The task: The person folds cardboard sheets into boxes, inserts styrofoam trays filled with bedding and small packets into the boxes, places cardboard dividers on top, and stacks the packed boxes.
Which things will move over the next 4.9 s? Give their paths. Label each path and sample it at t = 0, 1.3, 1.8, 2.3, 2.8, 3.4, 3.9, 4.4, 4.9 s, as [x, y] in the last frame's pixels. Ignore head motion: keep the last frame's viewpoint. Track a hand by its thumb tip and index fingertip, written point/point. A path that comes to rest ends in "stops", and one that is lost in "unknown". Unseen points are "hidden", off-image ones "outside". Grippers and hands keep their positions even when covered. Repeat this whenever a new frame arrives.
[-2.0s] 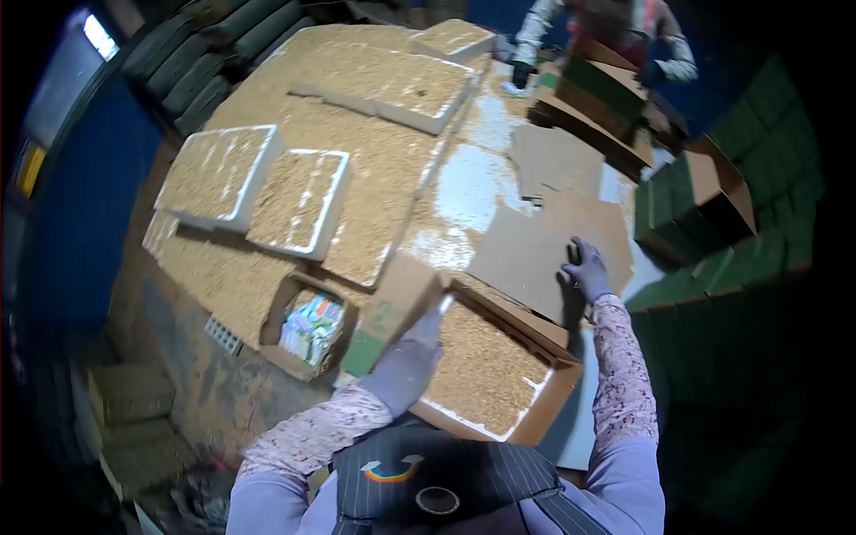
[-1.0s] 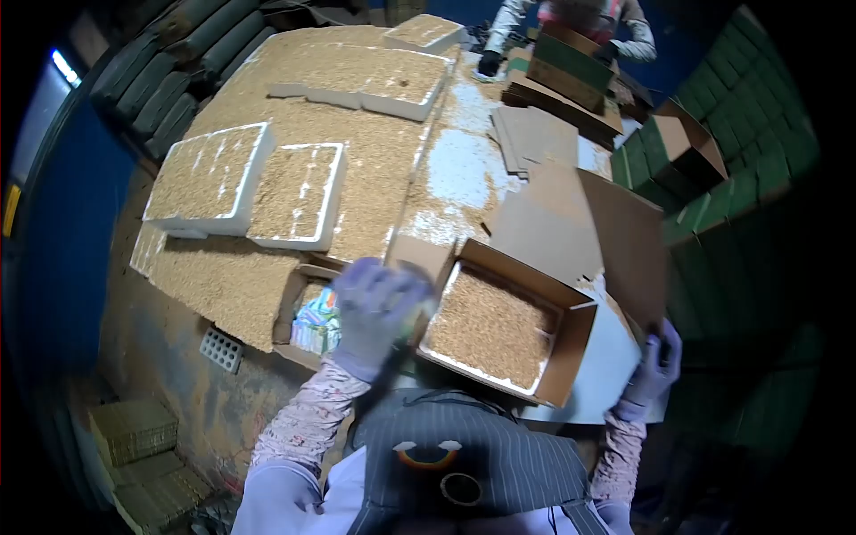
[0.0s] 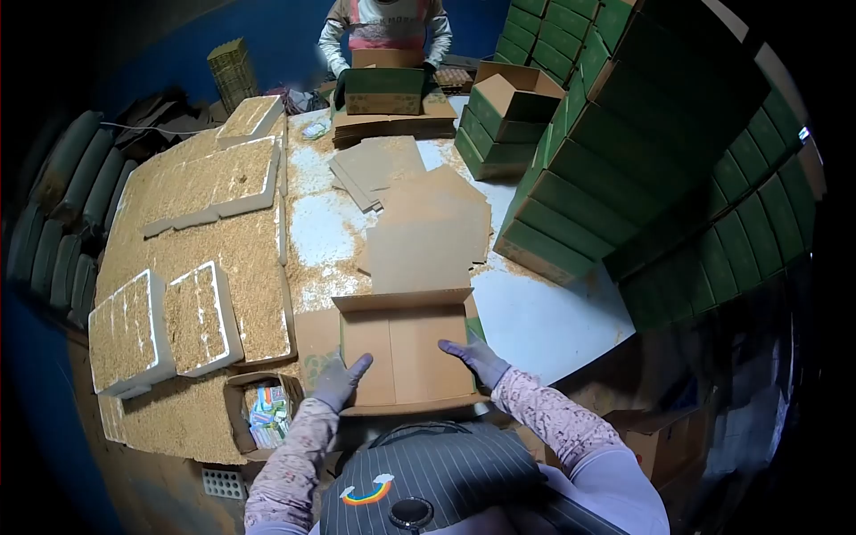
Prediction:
green cardboard box: [405, 352] [701, 1] hidden hidden hidden hidden hidden hidden hidden
green cardboard box: [318, 345] [318, 345] [318, 345] [425, 344] [399, 361] [432, 346] [415, 353] [384, 364] [344, 361]
left hand: [367, 359]/[345, 352] outside [516, 95]/[499, 82] [424, 347]/[401, 315] [342, 364]/[338, 365] [403, 312]/[401, 270] [398, 402]/[395, 348] [142, 365]/[145, 381] [129, 324]/[131, 364]
right hand: [450, 342]/[452, 337] [746, 82]/[724, 80] [672, 235]/[674, 227] [505, 314]/[498, 311] [480, 340]/[471, 318] [492, 352]/[468, 341] [492, 296]/[486, 266] [481, 280]/[470, 285] [459, 286]/[448, 293]

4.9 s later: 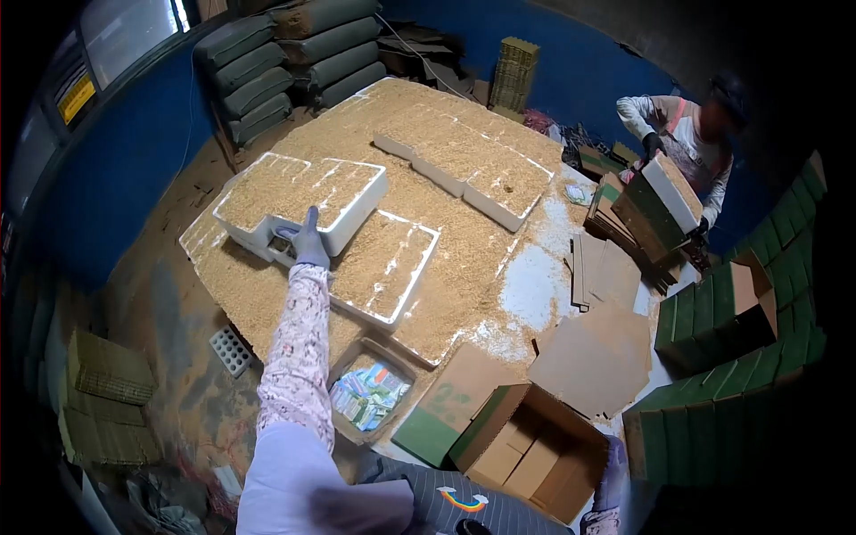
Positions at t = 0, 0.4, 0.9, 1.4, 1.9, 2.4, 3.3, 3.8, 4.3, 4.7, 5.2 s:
green cardboard box: [532, 452] [547, 456] [552, 466] [541, 453] [529, 453] [529, 453] [529, 453] [529, 453] [523, 449] [538, 451] hidden
styrofoam tray with bedding: [321, 203] [592, 361] [525, 450] [524, 452] [515, 448] [515, 448] hidden hidden hidden hidden hidden
cardboard divider sheet: hidden hidden [640, 357] [623, 352] [619, 359] [640, 439] [546, 464] [548, 465] [526, 455] [538, 463] hidden
left hand: [314, 207]/[277, 233] [523, 397]/[550, 355] [518, 458]/[498, 400] [505, 456]/[494, 413] [391, 383]/[383, 379] [391, 383]/[383, 377] [518, 454]/[520, 448] [500, 411]/[506, 397] [494, 433]/[482, 415] [508, 429]/[503, 409] unknown
right hand: [613, 443]/[600, 439] [616, 417]/[606, 416] [609, 433]/[599, 427] [603, 367]/[614, 346] [650, 378]/[650, 376] [653, 479]/[654, 474] [530, 510]/[524, 507] [611, 479]/[614, 466] [543, 487]/[550, 466] [570, 495]/[588, 478] unknown

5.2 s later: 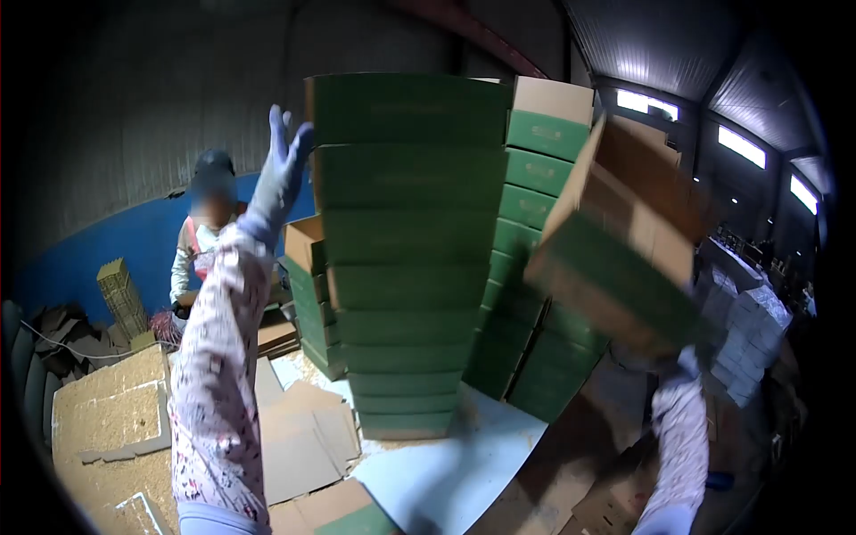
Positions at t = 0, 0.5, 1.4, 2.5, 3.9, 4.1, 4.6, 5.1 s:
green cardboard box: [626, 241] [422, 50] hidden hidden hidden hidden hidden hidden
green cardboard box: [328, 515] [328, 515] [328, 515] [328, 515] outside outside outside outside
stack of green boxes: [408, 274] [399, 257] [368, 268] [387, 306] stops
left hand: [307, 156]/[294, 120] [307, 121]/[312, 116] [345, 290]/[332, 272] [321, 425]/[300, 395] outside outside/[286, 531] outside outside
right hand: [683, 298]/[666, 285] [518, 81]/[487, 103] [399, 429]/[413, 415] [381, 501]/[381, 496] outside outside [318, 518]/[318, 500] [332, 483]/[328, 478]

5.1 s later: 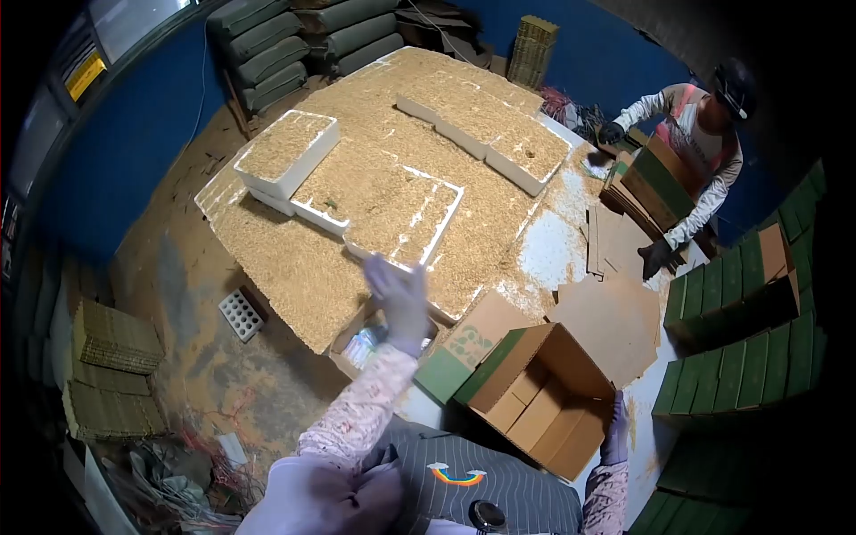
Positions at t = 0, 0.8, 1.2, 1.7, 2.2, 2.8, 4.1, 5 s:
green cardboard box: [542, 399] [557, 387] [553, 417] [544, 396] [539, 395] [539, 395] [527, 395] [639, 472]
green cardboard box: [468, 345] [468, 345] [468, 345] [468, 345] [468, 345] [468, 345] [468, 345] [526, 409]
styrofoam tray with bedding: [405, 221] [480, 228] [596, 362] [537, 401] [525, 395] [525, 395] hidden hidden
cardboard divider sheet: hidden [615, 324] [617, 328] [620, 333] [597, 322] [651, 388] [523, 397] [646, 472]
left hand: [426, 274]/[390, 261] [443, 229]/[444, 231] [565, 351]/[569, 307] [520, 385]/[509, 341] [415, 339]/[408, 327] [409, 335]/[401, 328] [509, 377]/[480, 353] [471, 372]/[453, 345]
right hand: [615, 400]/[610, 388] [622, 410]/[610, 403] [624, 370]/[615, 365] [616, 359]/[614, 353] [625, 338]/[629, 332] [653, 437]/[655, 432] [557, 415]/[568, 402] [627, 472]/[637, 463]

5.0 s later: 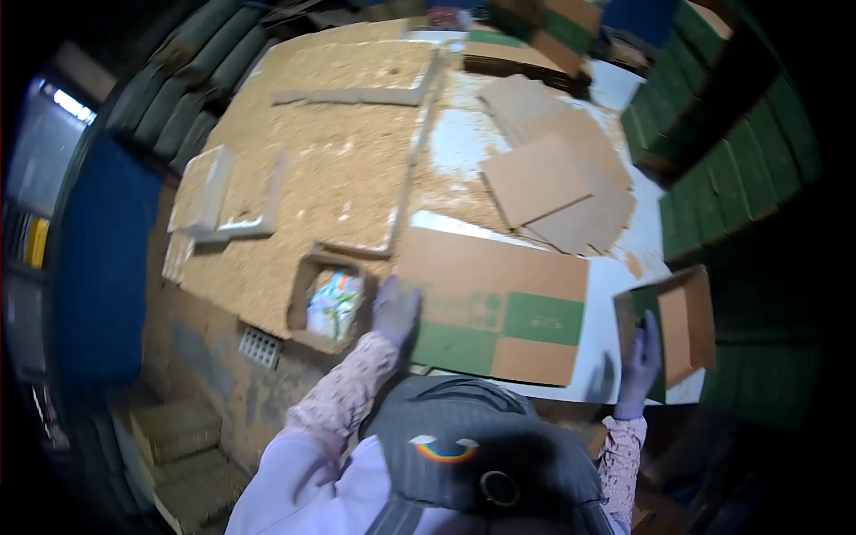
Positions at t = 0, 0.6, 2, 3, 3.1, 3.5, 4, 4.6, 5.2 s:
green cardboard box: [490, 308] [493, 284] [494, 319] [510, 297] [505, 296] [512, 283] [500, 343] [490, 291] [486, 294]
styrofoam tray with bedding: [361, 207] [361, 207] [361, 207] [360, 197] [352, 191] [340, 188] [504, 266] [495, 295] [474, 298]
cardboard divider sheet: hidden hidden hidden hidden hidden hidden [590, 150] [581, 145] [541, 153]
left hand: [418, 293]/[393, 275] [394, 283]/[400, 257] [452, 356]/[473, 300] [346, 218]/[322, 239] [345, 204]/[310, 234] [273, 213]/[289, 205] [439, 261]/[432, 224] [439, 288]/[425, 255] [352, 289]/[338, 284]
right hand: [646, 340]/[656, 324] [624, 296]/[640, 270] [562, 308]/[572, 280] [601, 272]/[594, 267] [598, 270]/[590, 264] [602, 256]/[591, 253] [580, 234]/[569, 236] [534, 164]/[529, 124] [572, 156]/[573, 144]

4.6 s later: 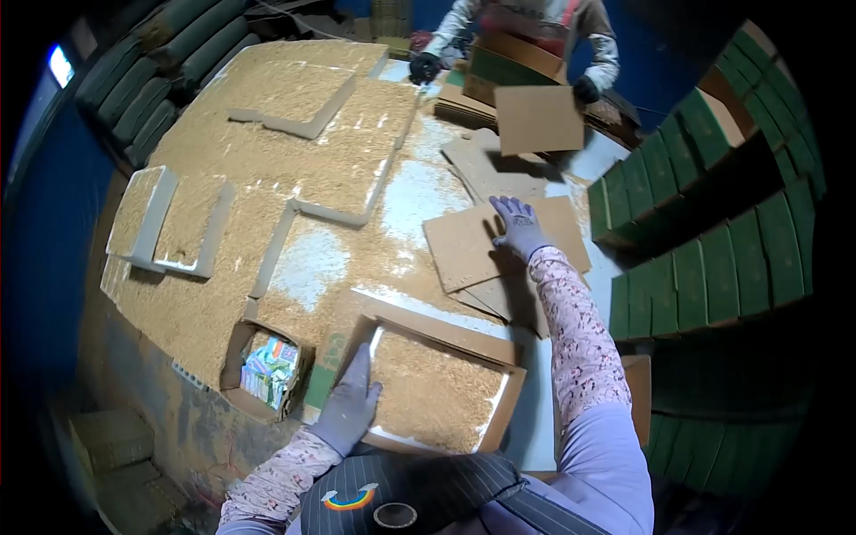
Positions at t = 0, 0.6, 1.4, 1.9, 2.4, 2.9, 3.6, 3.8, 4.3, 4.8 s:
green cardboard box: [431, 385] [425, 385] [425, 385] [425, 385] [431, 382] [480, 442] [617, 408] [620, 388] [626, 401] [626, 401]
styrofoam tray with bedding: [435, 391] [413, 390] [413, 390] hidden hidden hidden hidden hidden hidden hidden
cardboard divider sheet: [548, 234] [505, 247] [523, 373] [435, 410] [434, 402] [489, 473] [623, 438] [634, 411] stops
left hand: [379, 386]/[366, 349] [288, 359]/[274, 351] [300, 373]/[299, 363] [399, 400]/[407, 387] [339, 346]/[351, 336] [504, 457]/[494, 420] [568, 456]/[578, 426] [560, 449]/[571, 417] [412, 417]/[411, 380] [408, 420]/[404, 380]
right hand: [493, 243]/[495, 199] [539, 257]/[542, 243] [549, 433]/[559, 424] [434, 444]/[434, 434] [507, 406]/[517, 378] [507, 471]/[531, 452] [631, 454]/[627, 453] [634, 444]/[623, 437] [502, 421]/[514, 414] [494, 401]/[523, 392]

